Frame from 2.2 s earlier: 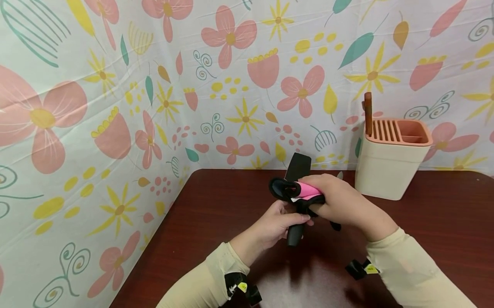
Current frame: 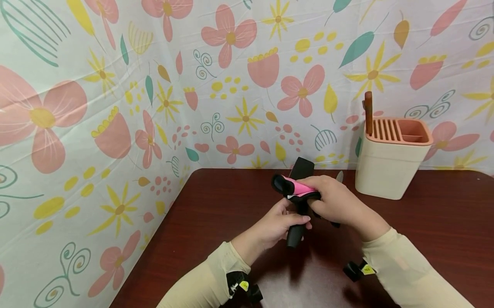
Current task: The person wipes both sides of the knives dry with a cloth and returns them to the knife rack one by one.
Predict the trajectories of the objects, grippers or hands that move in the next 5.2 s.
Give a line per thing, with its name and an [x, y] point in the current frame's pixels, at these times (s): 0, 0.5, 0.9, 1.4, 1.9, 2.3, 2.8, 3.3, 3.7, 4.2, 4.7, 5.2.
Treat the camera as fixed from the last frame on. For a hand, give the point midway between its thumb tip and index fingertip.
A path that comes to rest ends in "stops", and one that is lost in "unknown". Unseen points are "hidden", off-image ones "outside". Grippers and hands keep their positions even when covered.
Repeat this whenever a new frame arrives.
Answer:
large black kitchen knife: [299, 204] [299, 180] [299, 179] [300, 199] [306, 197] [313, 202] [313, 204] [309, 202] [304, 200] [300, 205] [300, 179] [295, 176]
pink cloth with black trim: [302, 190] [302, 194] [303, 195] [316, 183] [331, 168] [338, 166] [334, 169] [323, 173] [314, 179] [305, 188] [301, 195] [300, 194]
left hand: [317, 210] [318, 214] [318, 214] [318, 210] [323, 217] [329, 224] [330, 224] [326, 220] [322, 213] [318, 210] [319, 214] [314, 207]
right hand: [308, 194] [307, 199] [308, 200] [322, 185] [338, 170] [346, 169] [341, 172] [332, 178] [324, 185] [313, 196] [308, 200] [307, 198]

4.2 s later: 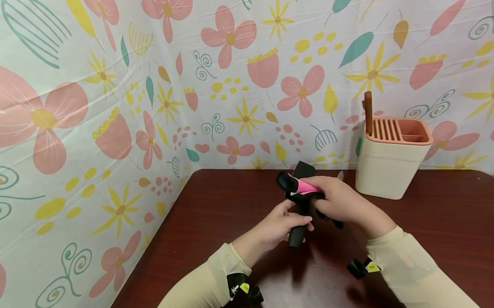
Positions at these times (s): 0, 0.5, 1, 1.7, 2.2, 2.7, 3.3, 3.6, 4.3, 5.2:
large black kitchen knife: [300, 205] [300, 179] [295, 176] [280, 170] [278, 169] [276, 168] [271, 168] [269, 168] [267, 170] [268, 173]
pink cloth with black trim: [305, 188] [302, 195] [301, 194] [299, 191] [298, 190] [299, 190] [300, 192] [300, 194] [299, 199] [299, 206]
left hand: [318, 210] [319, 214] [314, 207] [299, 198] [299, 196] [297, 195] [294, 190] [292, 190] [290, 189] [287, 185]
right hand: [313, 195] [308, 200] [307, 198] [306, 190] [304, 190] [305, 191] [305, 195] [305, 197] [306, 202] [310, 211]

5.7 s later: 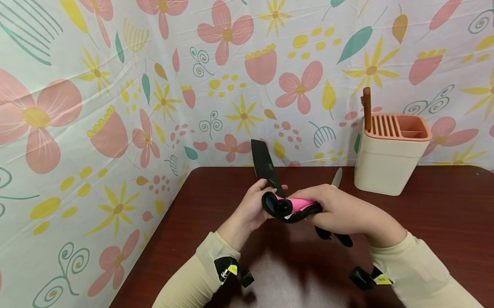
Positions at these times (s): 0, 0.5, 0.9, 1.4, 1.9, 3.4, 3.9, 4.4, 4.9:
large black kitchen knife: [267, 171] [268, 171] [270, 170] [278, 163] [279, 164] [269, 176] stops
pink cloth with black trim: [299, 206] [301, 207] [311, 195] [301, 184] [299, 187] [295, 206] [293, 207] [293, 209] [297, 207]
left hand: [285, 182] [285, 182] [291, 187] [298, 191] [297, 193] [285, 189] [286, 187] stops
right hand: [308, 212] [308, 215] [314, 197] [305, 185] [304, 190] [304, 213] [302, 214] stops

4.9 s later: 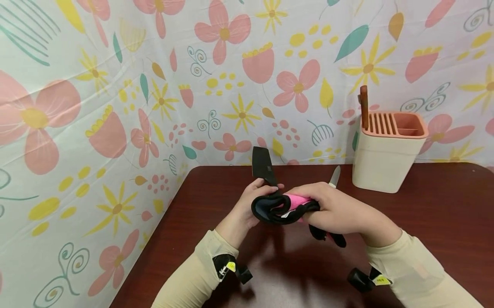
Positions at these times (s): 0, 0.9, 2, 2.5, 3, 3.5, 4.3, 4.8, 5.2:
large black kitchen knife: [265, 173] [264, 174] [266, 173] [268, 173] [269, 175] [272, 175] [276, 173] [281, 168] [282, 162]
pink cloth with black trim: [295, 205] [299, 221] [405, 223] [413, 229] [420, 232] [441, 237] stops
left hand: [284, 182] [281, 181] [282, 181] [284, 182] [282, 186] [281, 192] [274, 187] [271, 175] [274, 161]
right hand: [298, 212] [320, 218] [424, 230] [422, 235] [417, 230] [422, 194] [416, 129] [401, 139] [397, 144]

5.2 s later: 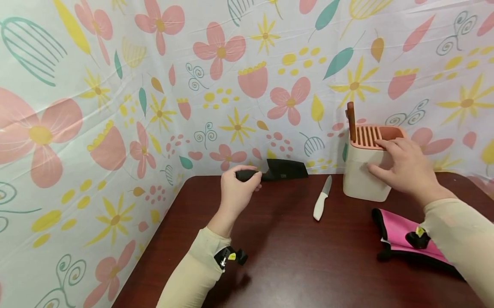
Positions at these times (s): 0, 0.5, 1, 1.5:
large black kitchen knife: [276, 172] [297, 149] [333, 94] [364, 84]
left hand: [268, 171] [295, 122] [341, 53] [380, 38]

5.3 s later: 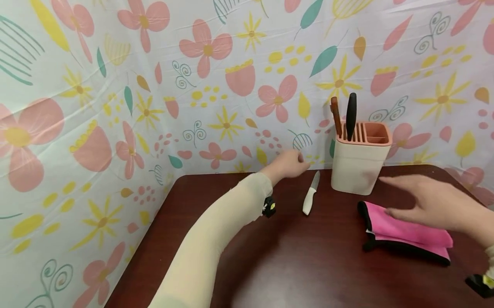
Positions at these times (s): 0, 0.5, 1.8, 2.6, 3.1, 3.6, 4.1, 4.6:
pink cloth with black trim: [406, 233] [372, 233] [372, 229] [335, 182] [273, 159] [266, 171] [263, 176] [261, 183]
small white-handled knife: [311, 192] [311, 192] [293, 197] [271, 190] [274, 195] [274, 198] [273, 202] [272, 204]
left hand: [311, 166] [315, 193] [307, 198] [291, 191] [296, 195] [294, 198] stops
right hand: [389, 197] [398, 237] [399, 225] [378, 180] [314, 154] [300, 169] [299, 175] [298, 180]

